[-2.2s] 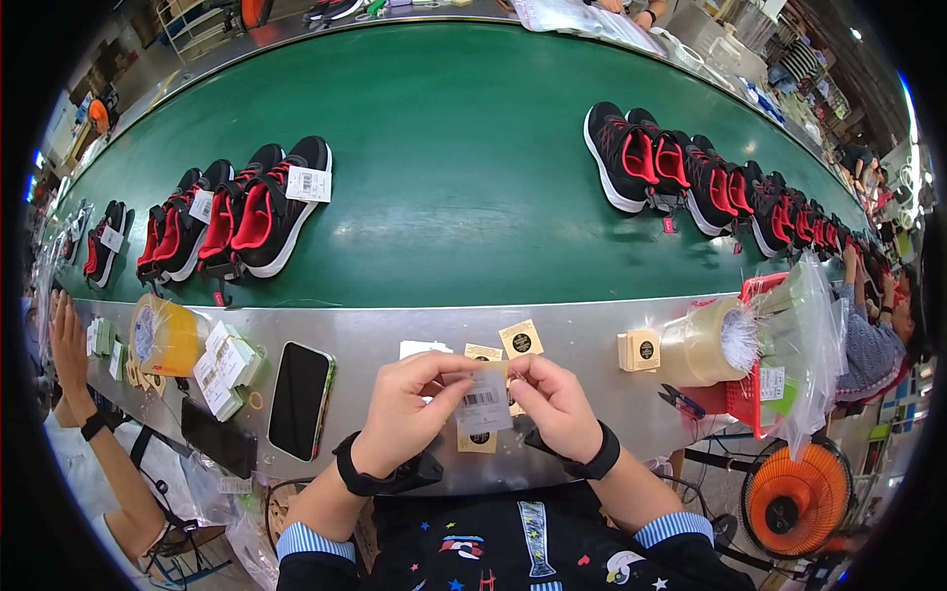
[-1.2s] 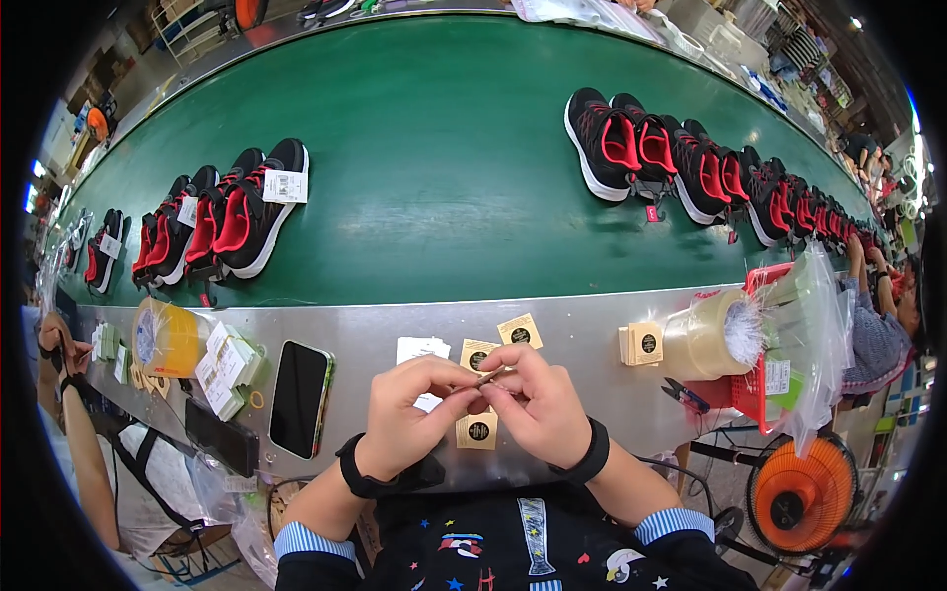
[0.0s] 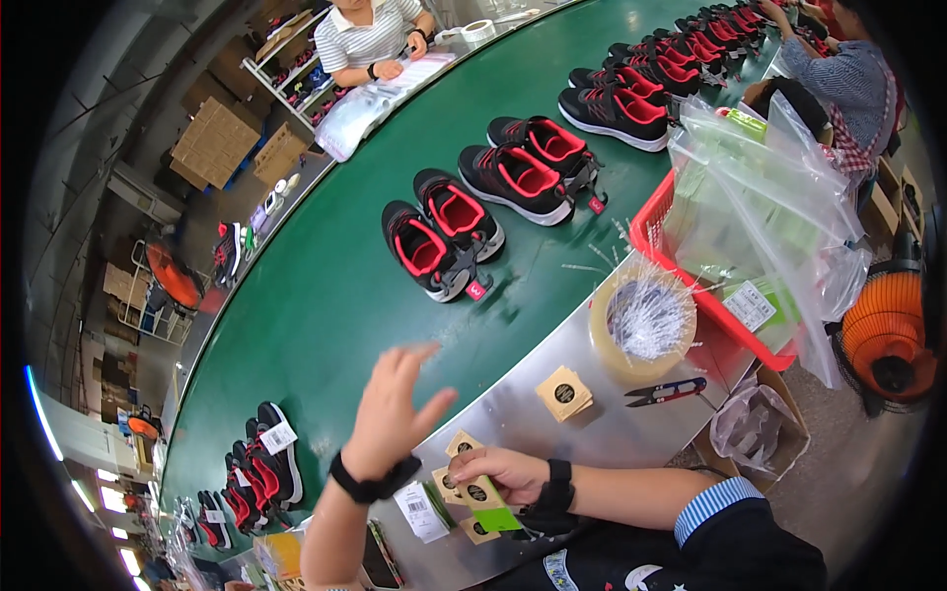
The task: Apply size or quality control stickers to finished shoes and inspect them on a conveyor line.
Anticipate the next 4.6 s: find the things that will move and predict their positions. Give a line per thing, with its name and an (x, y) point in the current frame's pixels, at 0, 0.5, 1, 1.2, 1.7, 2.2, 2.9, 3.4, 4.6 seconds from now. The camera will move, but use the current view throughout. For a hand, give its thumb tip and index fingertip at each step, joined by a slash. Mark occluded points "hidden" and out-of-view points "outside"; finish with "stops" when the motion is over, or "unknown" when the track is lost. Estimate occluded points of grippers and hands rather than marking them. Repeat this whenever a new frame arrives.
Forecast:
pair of black and red sneakers: (441, 233) (429, 236) (326, 365) (265, 438) stops
pair of black and red sneakers: (527, 167) (527, 167) (527, 167) (527, 167) (507, 189) (337, 371) (318, 411) (318, 410) (270, 460)
left hand: (443, 395)/(427, 354) (461, 267)/(431, 254) (354, 400)/(327, 380) (458, 295)/(439, 249) (545, 234)/(519, 220) (381, 414)/(357, 404) (329, 367)/(323, 365) (335, 372)/(335, 374) (316, 402)/(306, 386)
right hand: (451, 477)/(450, 480) (448, 483)/(446, 490) (447, 484)/(448, 490) (450, 481)/(450, 488) (447, 487)/(445, 492) (441, 469)/(442, 472) (347, 364)/(349, 365) (335, 363)/(341, 363) (325, 397)/(326, 393)

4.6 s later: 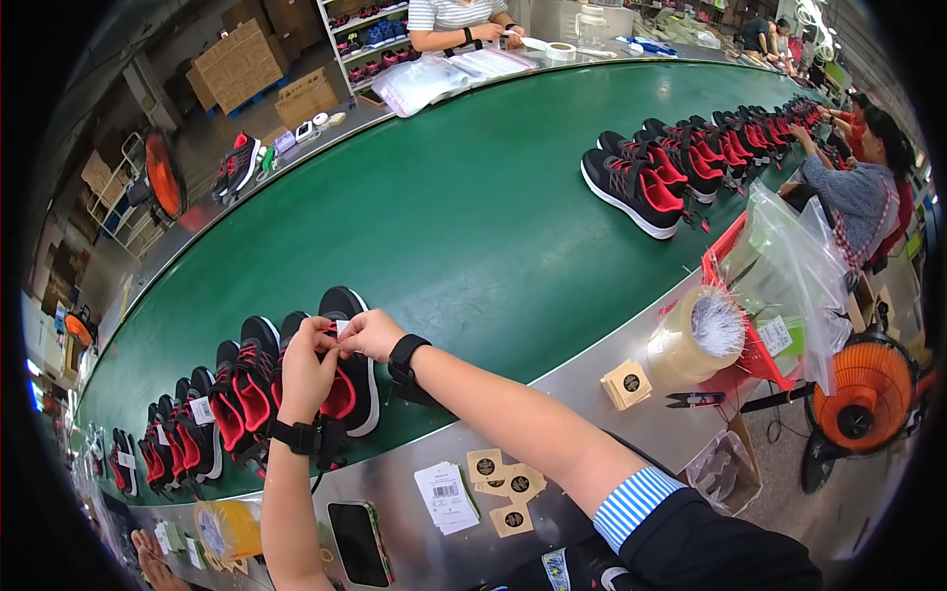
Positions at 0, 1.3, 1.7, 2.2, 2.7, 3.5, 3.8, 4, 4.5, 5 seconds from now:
pair of black and red sneakers: (633, 182) (633, 182) (633, 182) (633, 182) (633, 182) (633, 182) (633, 182) (633, 182) (633, 182) (553, 219)
white barcode tag: (342, 329) (315, 370) stops
white barcode tag: (447, 496) (449, 488) (462, 483) (472, 449) (473, 452) (487, 443) (485, 441) (513, 454) (500, 447) hidden
brown tag with black seal: hidden (504, 409) (475, 410) (471, 423) (471, 444) (485, 455) (504, 460) (521, 457) (510, 448) hidden
left hand: (333, 350)/(327, 328) (444, 489)/(434, 465) (442, 470)/(439, 464) (444, 428)/(442, 419) (467, 447)/(456, 442) (469, 450)/(477, 434) (463, 434)/(467, 434) (478, 417)/(473, 412) (610, 262)/(612, 217) (625, 247)/(630, 212)
right hand: (339, 347)/(341, 343) (505, 402)/(512, 389) (489, 401)/(495, 415) (501, 421)/(485, 429) (507, 438)/(482, 420) (501, 438)/(481, 408) (489, 434)/(475, 426) (494, 418)/(495, 428) (478, 410)/(486, 421) (460, 432)/(458, 442)

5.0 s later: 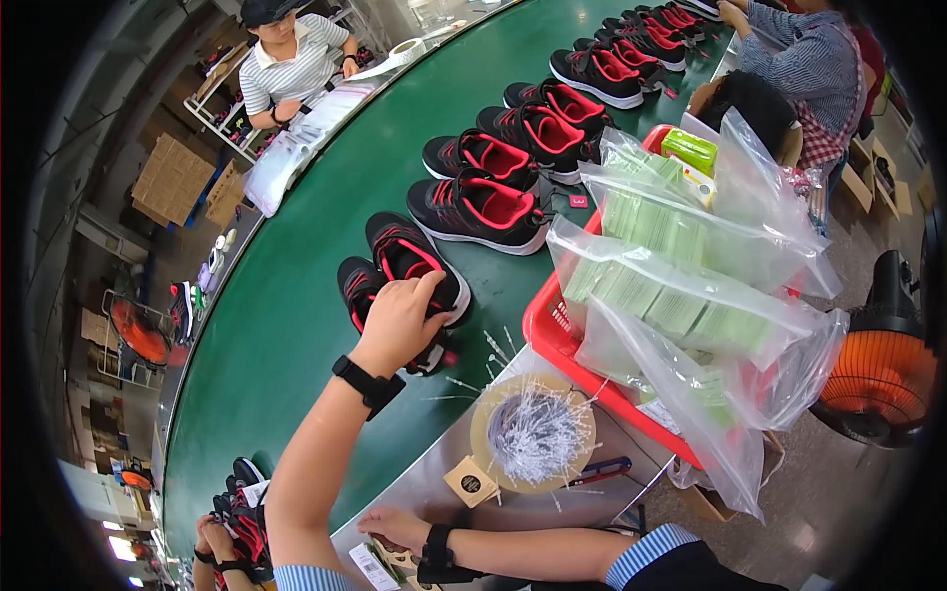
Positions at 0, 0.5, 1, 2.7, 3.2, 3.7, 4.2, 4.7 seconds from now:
pair of black and red sneakers: (400, 284) (200, 529) stops
pair of black and red sneakers: (478, 192) (469, 199) (455, 208) (286, 476) (280, 478) (255, 512) stops
left hand: (447, 315)/(438, 271) (529, 224)/(505, 189) (511, 219)/(483, 210) (296, 416)/(295, 419) (299, 426)/(298, 423) (268, 426)/(271, 428) (280, 448)/(272, 437) (279, 461)/(268, 451)
right hand: (356, 524)/(358, 532) (358, 523)/(352, 526) (365, 519)/(349, 521) (320, 408)/(325, 407) (301, 424)/(306, 421) (299, 424)/(298, 422) (287, 435)/(288, 430) (285, 443)/(284, 441)

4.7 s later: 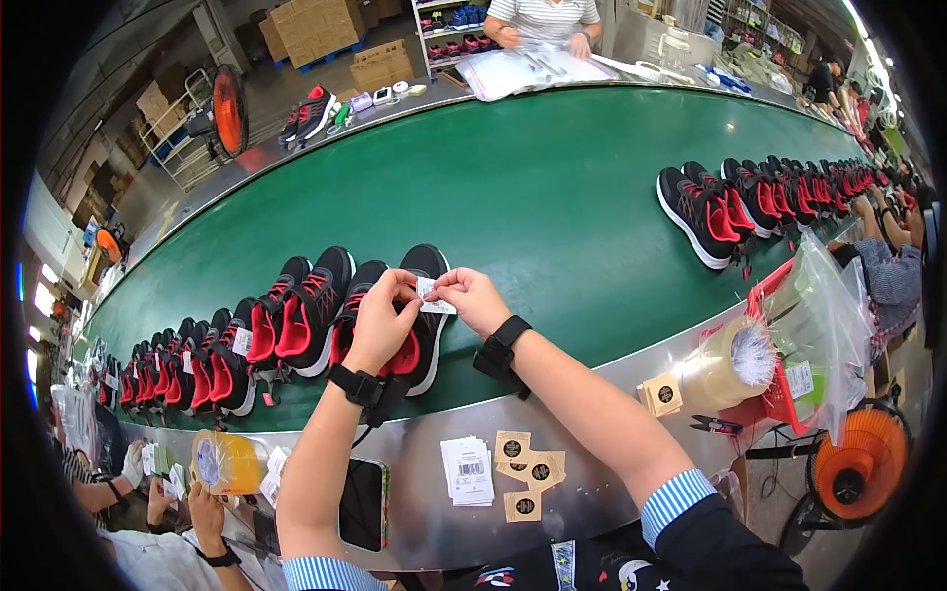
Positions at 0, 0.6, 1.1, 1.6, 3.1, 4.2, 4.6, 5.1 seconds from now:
white barcode tag: (434, 295) (422, 306) (408, 300) (404, 323) stops
white barcode tag: (469, 471) (469, 471) (469, 471) (469, 471) (524, 420) (535, 414) (543, 400) hidden
brown tag with black seal: (512, 448) (512, 448) (512, 448) (512, 448) (527, 412) (538, 419) (552, 404) hidden
left hand: (417, 301)/(411, 283) (409, 314)/(406, 294) (402, 317)/(396, 301) (481, 459)/(474, 400) (514, 414)/(512, 402) (524, 400)/(531, 399) (510, 373)/(513, 376) (571, 320)/(570, 322)
right hand: (438, 288)/(435, 285) (423, 308)/(423, 305) (409, 313)/(410, 314) (500, 439)/(502, 415) (549, 413)/(541, 402) (551, 404)/(544, 355) (551, 383)/(530, 381) (560, 359)/(553, 364)

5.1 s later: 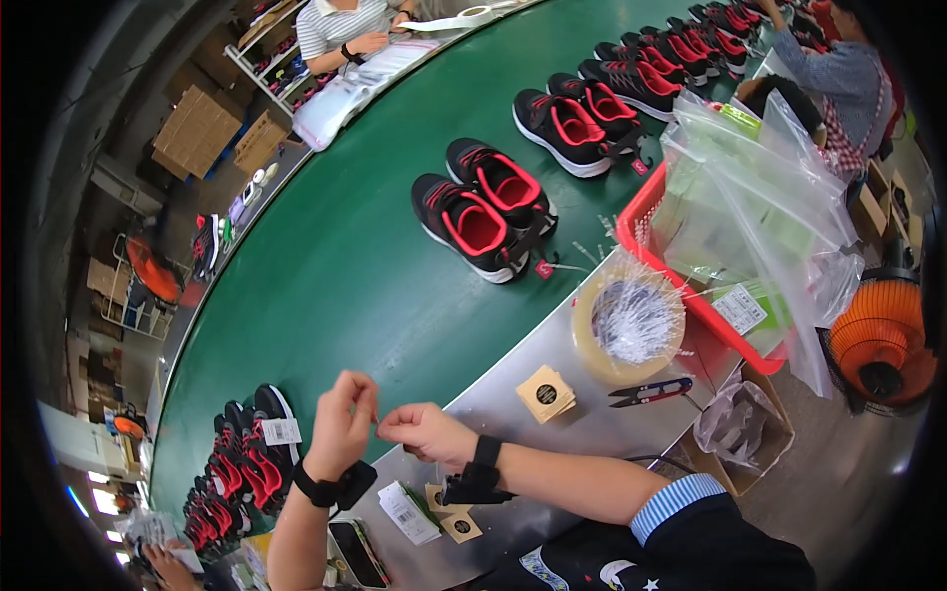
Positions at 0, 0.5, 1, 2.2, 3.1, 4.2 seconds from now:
pair of black and red sneakers: (574, 123) (574, 123) (567, 132) (317, 373) (320, 381) (291, 421)
white barcode tag: hidden hidden hidden (367, 331) hidden (340, 354)
left hand: (369, 392)/(369, 394) (572, 180)/(566, 147) (613, 168)/(591, 147) (357, 364)/(335, 350) (343, 325)/(342, 326) (322, 354)/(321, 352)
right hand: (379, 429)/(380, 433) (378, 438)/(379, 444) (385, 436)/(383, 434) (349, 307)/(354, 305) (353, 323)/(359, 323) (333, 350)/(333, 344)

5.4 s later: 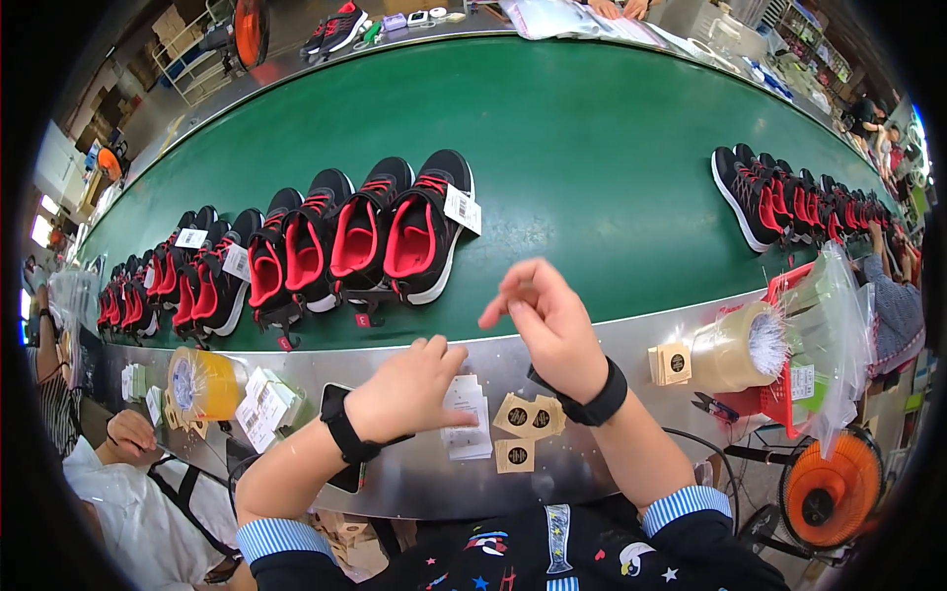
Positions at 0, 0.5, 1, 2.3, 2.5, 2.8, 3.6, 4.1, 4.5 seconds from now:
white barcode tag: (466, 414) (475, 408) (500, 407) (570, 374) (569, 375) (574, 373) (584, 379) (591, 370) (596, 342)
brown tag with black seal: (515, 415) (521, 416) (532, 400) (565, 365) (564, 367) (566, 365) (572, 379) (569, 375) (581, 335)
left hand: (465, 417)/(459, 362) (466, 403)/(459, 381) (485, 389)/(502, 377) (542, 376)/(532, 369) (549, 377)/(541, 369) (553, 373)/(547, 365) (557, 366)/(567, 338) (543, 348)/(553, 308) (586, 302)/(603, 272)
right hand: (519, 299)/(507, 281) (526, 423)/(533, 401) (538, 396)/(548, 398) (591, 354)/(581, 321) (574, 369)/(560, 335) (575, 372)/(559, 340) (581, 365)/(568, 324) (563, 346)/(553, 344) (569, 318)/(564, 325)

